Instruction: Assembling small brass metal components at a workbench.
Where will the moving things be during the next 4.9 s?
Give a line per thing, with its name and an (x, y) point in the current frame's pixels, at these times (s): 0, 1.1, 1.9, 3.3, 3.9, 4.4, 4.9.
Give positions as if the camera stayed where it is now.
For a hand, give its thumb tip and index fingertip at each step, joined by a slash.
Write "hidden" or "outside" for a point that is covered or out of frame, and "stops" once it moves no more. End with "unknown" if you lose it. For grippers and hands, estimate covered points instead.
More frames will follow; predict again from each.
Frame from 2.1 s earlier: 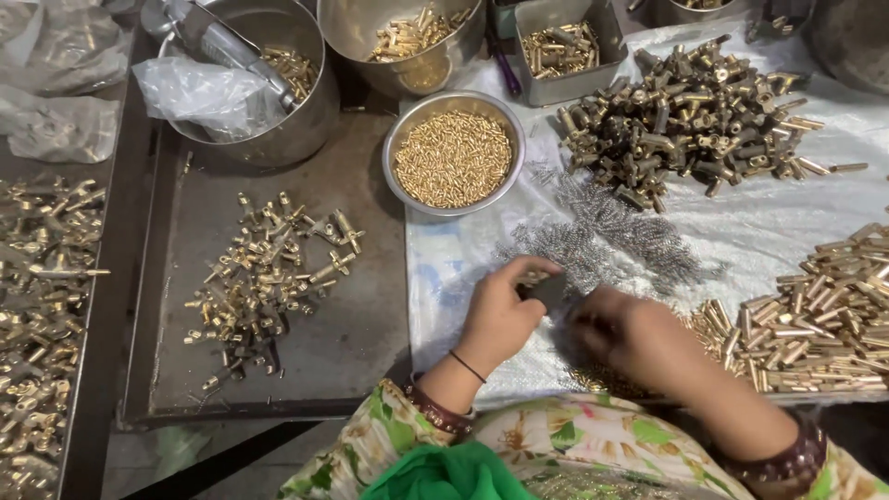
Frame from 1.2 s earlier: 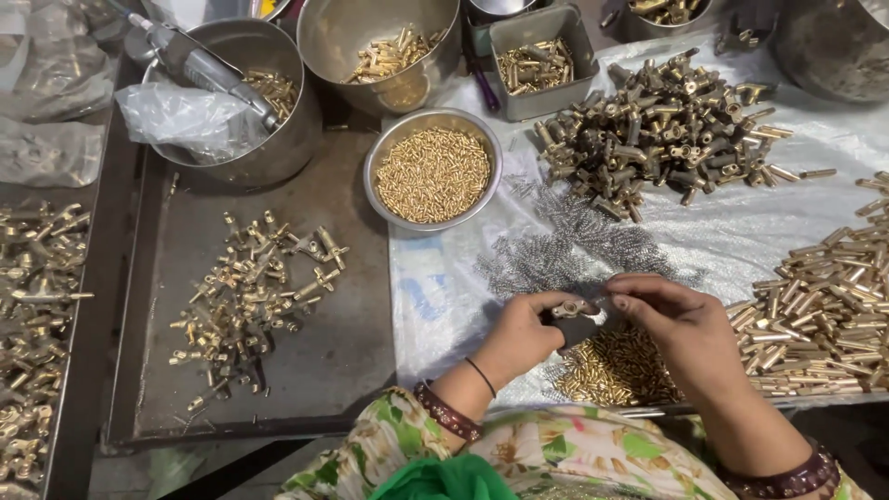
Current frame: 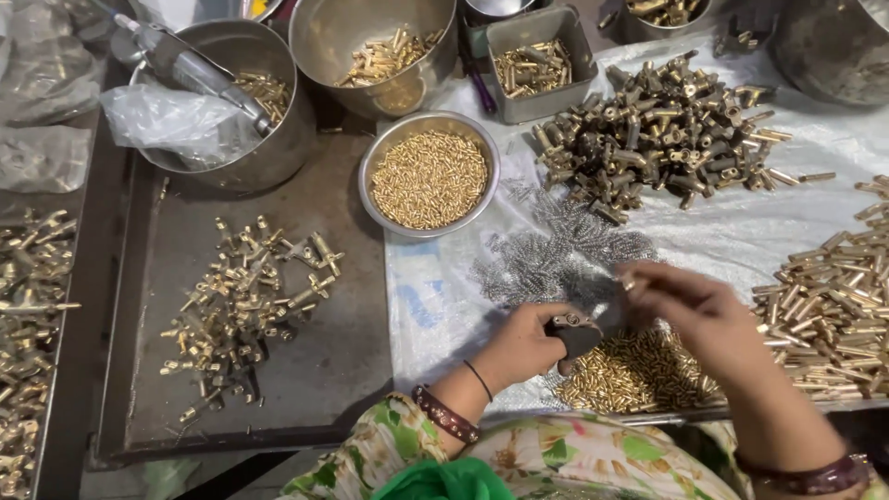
flat dark oval piece: (579, 339) (559, 307) (556, 300) (581, 323) (567, 316) (571, 327) (580, 332)
brass valve body: (572, 321) (561, 335) hidden hidden hidden hidden hidden
brass valve body: hidden hidden hidden (666, 226) (582, 270) stops
left hand: (579, 343)/(594, 329) (565, 314)/(583, 333) (554, 308)/(567, 324) (579, 333)/(602, 317) (567, 318)/(584, 302) (564, 328)/(579, 318) (568, 340)/(585, 311)
right hand: (651, 292)/(637, 256) (617, 354)/(601, 330) (580, 336)/(584, 323) (678, 237)/(692, 217) (611, 351)/(600, 321) (605, 351)/(596, 316) (605, 266)/(608, 251)

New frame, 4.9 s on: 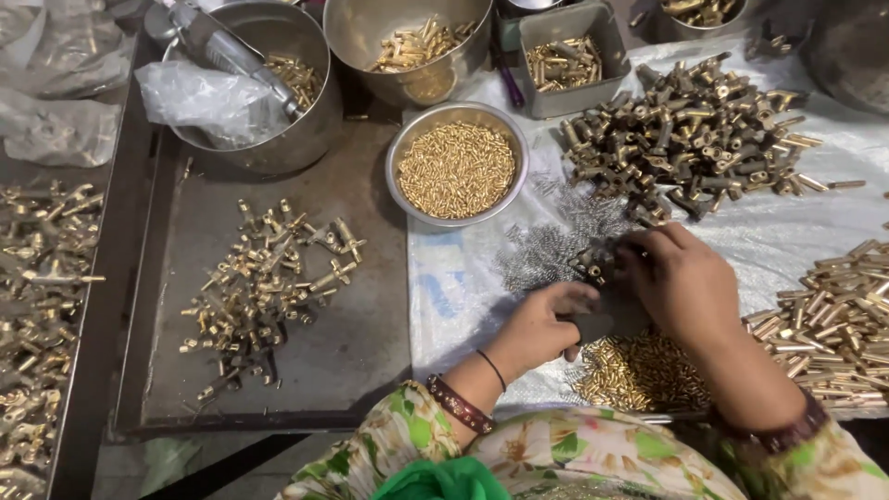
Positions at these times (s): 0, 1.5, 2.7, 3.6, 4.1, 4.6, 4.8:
flat dark oval piece: (592, 325) (588, 337) (592, 348) (600, 344) (575, 300) (557, 286) (560, 290)
brass valve body: (592, 264) (583, 317) (587, 325) (583, 323) (573, 326) (566, 313) (566, 319)
left hand: (580, 334)/(598, 305) (574, 342)/(594, 318) (586, 350)/(597, 335) (589, 343)/(592, 343) (586, 299)/(599, 326) (563, 286)/(581, 320) (560, 297)/(572, 320)
right hand: (622, 259)/(625, 244) (624, 329)/(615, 316) (621, 315)/(608, 304) (610, 321)/(597, 310) (637, 342)/(633, 326) (617, 307)/(613, 290) (598, 324)/(596, 310)

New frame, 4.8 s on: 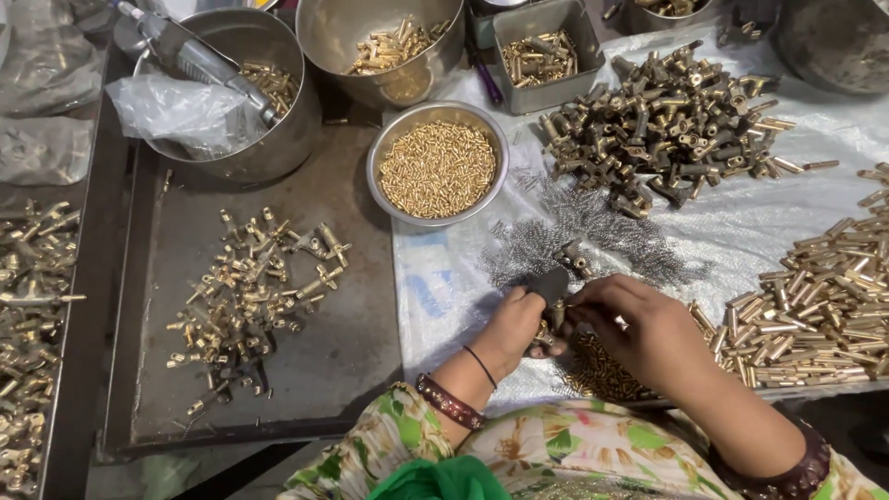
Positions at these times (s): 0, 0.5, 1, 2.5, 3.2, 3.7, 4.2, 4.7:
flat dark oval piece: (549, 286) (557, 292) (556, 293) (573, 319) (583, 342) (579, 324) (551, 297) (549, 291)
brass valve body: (575, 258) (575, 258) (593, 254) (558, 302) (574, 323) (562, 325) (546, 326) (554, 323)
left hand: (548, 294)/(561, 316) (560, 293)/(575, 314) (556, 292)/(576, 299) (571, 322)/(589, 311) (575, 347)/(585, 325) (583, 341)/(589, 344) (556, 297)/(572, 321) (559, 287)/(578, 323)
right hand: (586, 318)/(583, 304) (577, 327)/(582, 311) (612, 260)/(608, 245) (711, 317)/(720, 300) (615, 311)/(601, 300) (604, 336)/(593, 319) (701, 310)/(701, 294) (690, 290)/(698, 281)

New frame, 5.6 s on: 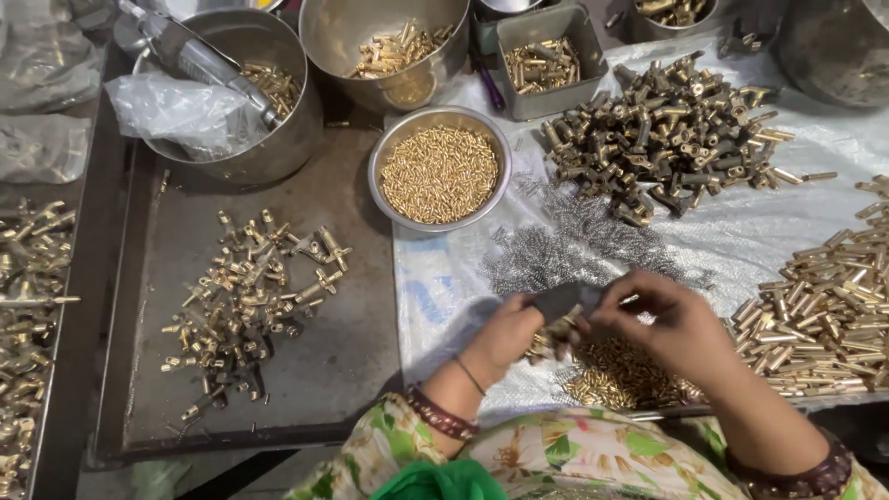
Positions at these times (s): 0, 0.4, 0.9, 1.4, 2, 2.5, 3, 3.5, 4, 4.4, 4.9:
flat dark oval piece: (556, 300) (568, 305) (584, 313) (560, 299) (550, 292) (551, 292) (572, 317) (570, 317) (561, 306) (568, 313) (565, 325)
brass valve body: hidden hidden hidden (669, 191) (536, 272) (536, 276) (563, 295) (561, 294) (556, 287) (555, 291) (567, 309)
left hand: (548, 306)/(569, 314) (278, 264)/(252, 237) (576, 321)/(595, 298) (569, 296)/(579, 298) (552, 292)/(557, 270) (547, 301)/(565, 272) (564, 326)/(587, 299) (565, 323)/(582, 301) (556, 309)/(580, 289) (560, 318)/(579, 295) (561, 327)/(570, 288)
right hand: (605, 319)/(606, 305) (648, 232)/(650, 207) (665, 205)/(674, 190) (652, 199)/(678, 173) (590, 340)/(588, 319) (586, 343)/(585, 312) (615, 302)/(606, 289) (611, 300)/(600, 291) (614, 294)/(601, 287) (607, 296)/(595, 291) (588, 317)/(586, 295)

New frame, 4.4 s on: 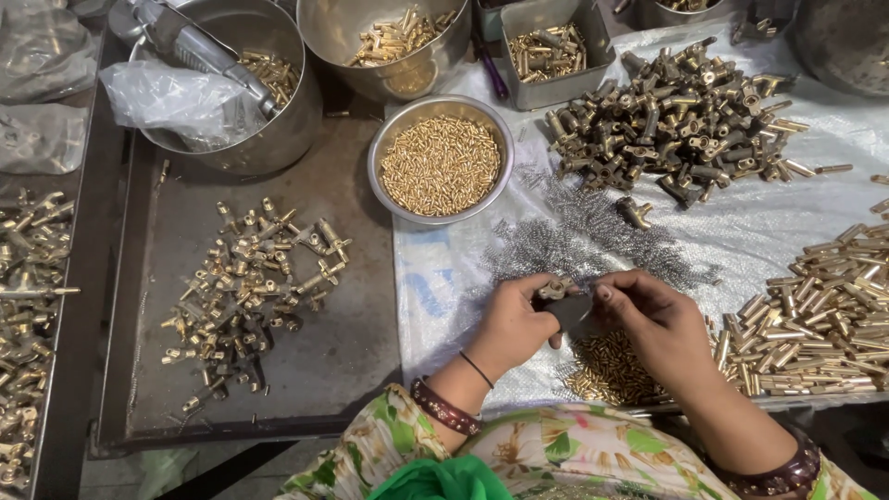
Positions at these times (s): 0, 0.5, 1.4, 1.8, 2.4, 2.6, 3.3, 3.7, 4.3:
flat dark oval piece: (568, 311) (565, 324) (560, 375) (571, 351) (585, 343) (588, 344) (561, 292) (541, 278) (554, 290)
brass valve body: (556, 289) (567, 307) hidden hidden (581, 322) (585, 324) (558, 322) (551, 311) (556, 328)
short brass rod: hidden hidden hidden (824, 237) (601, 312) (600, 311) hidden hidden hidden
left hand: (560, 316)/(579, 293) (561, 325)/(571, 286) (550, 371)/(575, 373) (554, 361)/(578, 356) (574, 345)/(591, 320) (577, 349)/(590, 329) (567, 290)/(582, 314) (550, 265)/(569, 317) (550, 299)/(567, 311)
right hand: (608, 294)/(597, 289) (588, 316)/(586, 294) (804, 269)/(816, 262) (809, 250)/(820, 251) (617, 309)/(599, 302) (618, 307)/(604, 302) (614, 347)/(602, 326) (609, 345)/(592, 320) (583, 330)/(576, 310)

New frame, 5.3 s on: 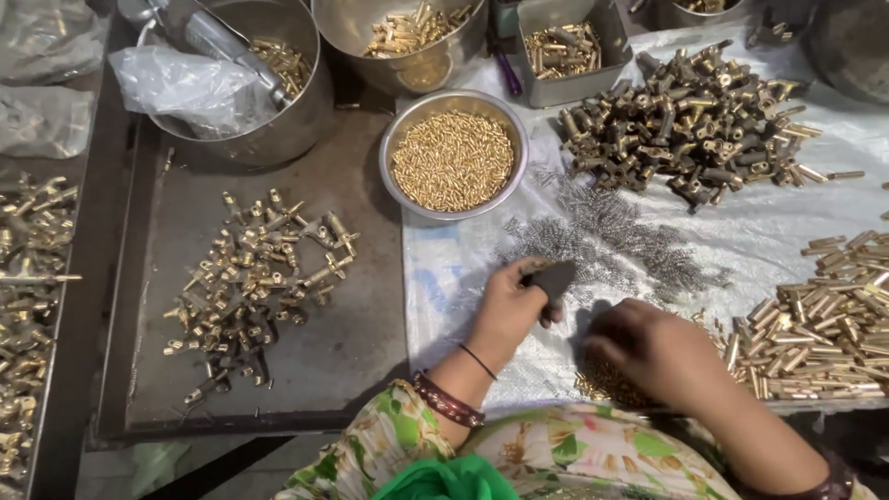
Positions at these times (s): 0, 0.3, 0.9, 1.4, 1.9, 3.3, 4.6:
flat dark oval piece: (554, 279) (554, 285) (561, 292) (584, 324) (586, 334) (591, 335) (556, 273)
brass valve body: (531, 274) (536, 274) (546, 274) (574, 303) (582, 310) (585, 310) (563, 305)
left hand: (557, 286)/(566, 272) (555, 283)/(565, 278) (567, 290)/(581, 277) (578, 328)/(595, 303) (576, 333)/(593, 307) (584, 336)/(600, 313) (561, 272)/(577, 311)
right hand: (596, 339)/(599, 318) (617, 323)/(614, 301) (578, 354)/(585, 332) (621, 312)/(616, 295) (618, 314)/(612, 298) (622, 303)/(607, 288) (609, 320)/(606, 303)

